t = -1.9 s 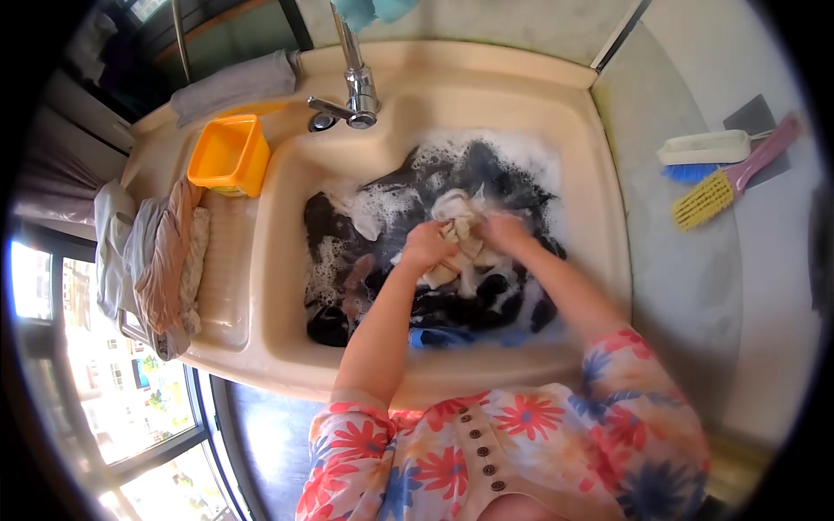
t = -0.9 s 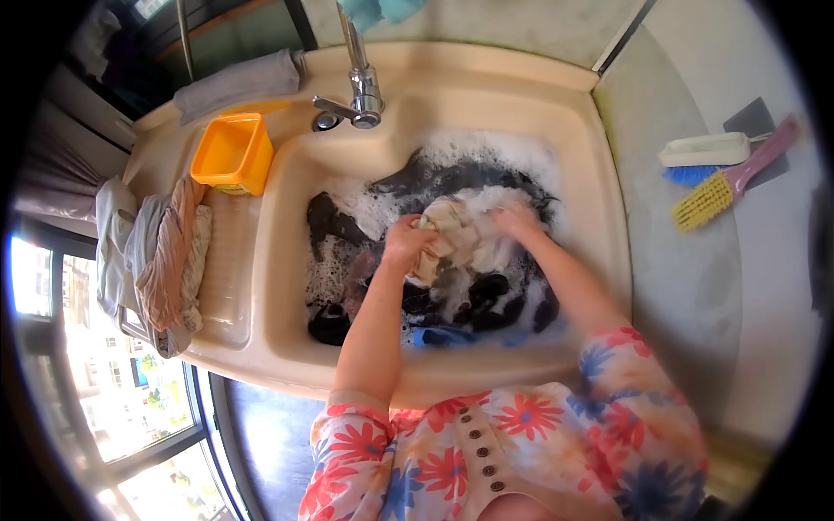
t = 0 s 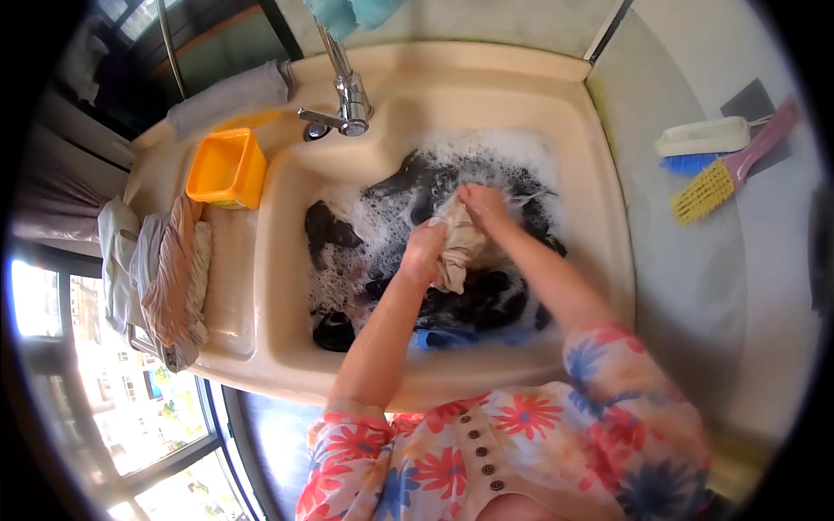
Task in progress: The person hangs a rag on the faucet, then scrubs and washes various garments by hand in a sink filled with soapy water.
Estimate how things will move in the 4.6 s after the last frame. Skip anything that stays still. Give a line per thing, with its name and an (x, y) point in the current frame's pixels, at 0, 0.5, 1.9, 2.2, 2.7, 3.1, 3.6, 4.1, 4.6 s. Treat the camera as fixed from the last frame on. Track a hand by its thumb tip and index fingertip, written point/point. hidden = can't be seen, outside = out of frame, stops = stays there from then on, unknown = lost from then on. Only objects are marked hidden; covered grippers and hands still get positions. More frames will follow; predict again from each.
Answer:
cream striped garment: (459, 242) (451, 235) (437, 233) (473, 241) (448, 226) (464, 239) (436, 208) (439, 228) (447, 233)
left hand: (439, 223)/(447, 219) (432, 221)/(429, 222) (419, 211)/(427, 216) (409, 212)/(430, 213) (439, 234)/(424, 214) (405, 216)/(419, 217) (425, 234)/(417, 206) (400, 202)/(419, 206) (433, 237)/(423, 216)
right hand: (458, 191)/(465, 198) (470, 208)/(478, 213) (463, 210)/(468, 213) (404, 242)/(413, 238) (470, 215)/(476, 211) (393, 266)/(402, 259) (466, 244)/(478, 229) (374, 272)/(385, 258) (465, 220)/(472, 213)

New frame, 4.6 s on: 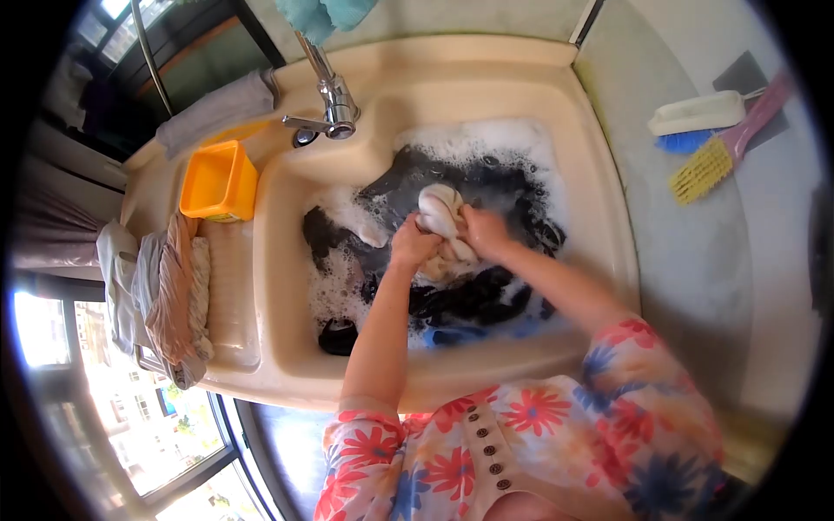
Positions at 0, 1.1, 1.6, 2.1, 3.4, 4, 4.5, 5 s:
cream striped garment: (444, 229) (443, 237) (439, 234) (458, 208) (435, 248) (444, 208) (449, 212) (446, 168)
left hand: (430, 234)/(418, 214) (426, 223)/(417, 214) (416, 211)/(422, 208) (401, 202)/(396, 192) (410, 213)/(421, 210) (436, 247)/(420, 201) (397, 209)/(394, 199) unknown
right hand: (461, 215)/(468, 207) (463, 215)/(464, 205) (428, 178)/(431, 184) (509, 137)/(502, 147) (429, 210)/(435, 205) (454, 223)/(456, 223) (495, 188)/(495, 194) unknown

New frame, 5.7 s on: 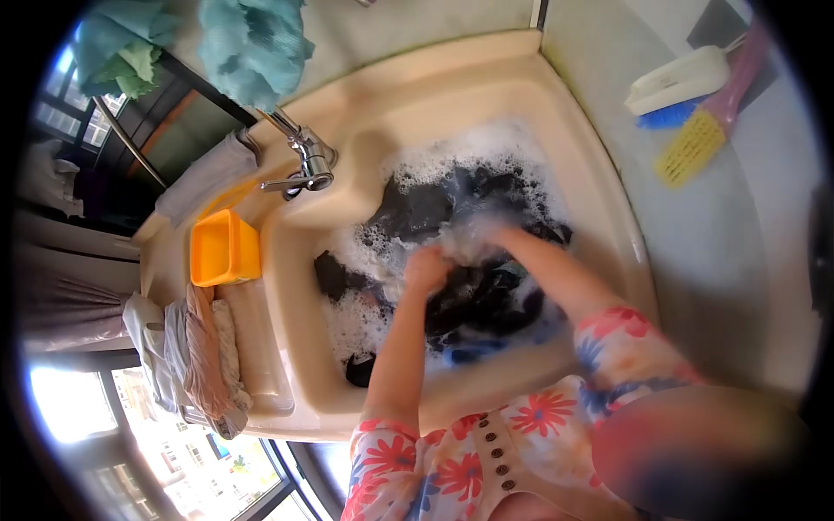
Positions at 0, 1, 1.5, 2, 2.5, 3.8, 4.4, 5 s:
cream striped garment: (463, 244) (450, 267) (441, 264) (396, 195) (388, 224) (421, 212) (429, 228) (449, 223)
left hand: (447, 263)/(447, 251) (432, 254)/(422, 248) (429, 233)/(408, 196) (266, 79)/(272, 42) (282, 253)/(270, 237) (392, 253)/(425, 259) (382, 257)/(403, 228) (478, 282)/(461, 239)
right hand: (462, 233)/(464, 222) (456, 244)/(459, 244) (410, 240)/(404, 229) (444, 285)/(420, 199) (465, 221)/(456, 194) (419, 232)/(410, 197) (441, 188)/(418, 196) (413, 199)/(406, 208)

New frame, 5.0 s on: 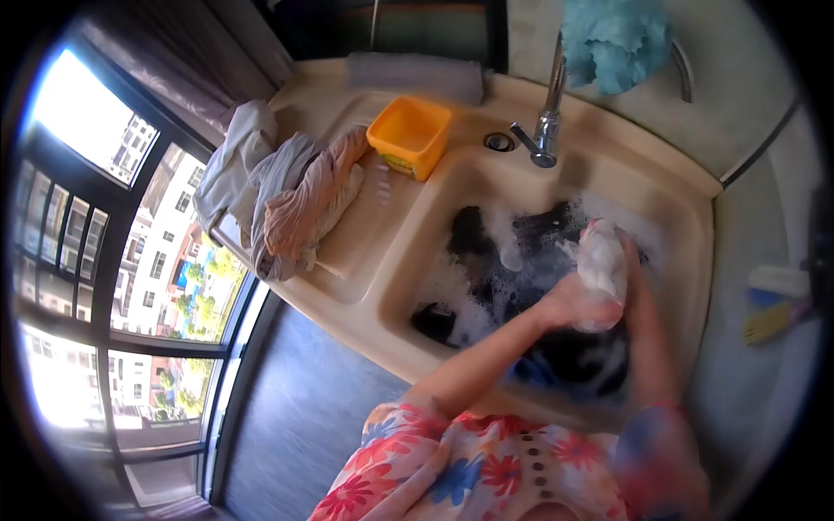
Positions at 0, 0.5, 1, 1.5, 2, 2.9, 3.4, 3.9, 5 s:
cream striped garment: (601, 264) (567, 262) (448, 233) (364, 228) (356, 254) (353, 237) stops
teal rag: (615, 42) (615, 42) (615, 42) (615, 42) (588, 34) (460, 226) (574, 424) (615, 380) (618, 420)
left hand: (617, 313)/(614, 279) (577, 311)/(564, 288) (426, 196)/(416, 167) (355, 215)/(349, 188) (368, 205)/(369, 186) (458, 206)/(502, 185) (600, 510)/(625, 507) (641, 346)/(652, 344) (635, 398)/(636, 395)
right hand: (604, 228)/(593, 230) (573, 237)/(570, 232) (502, 281)/(501, 261) (556, 80)/(561, 62) (593, 12)/outside (481, 286)/(481, 268) (623, 335)/(622, 315) (622, 416)/(628, 408) (614, 445)/(607, 439)

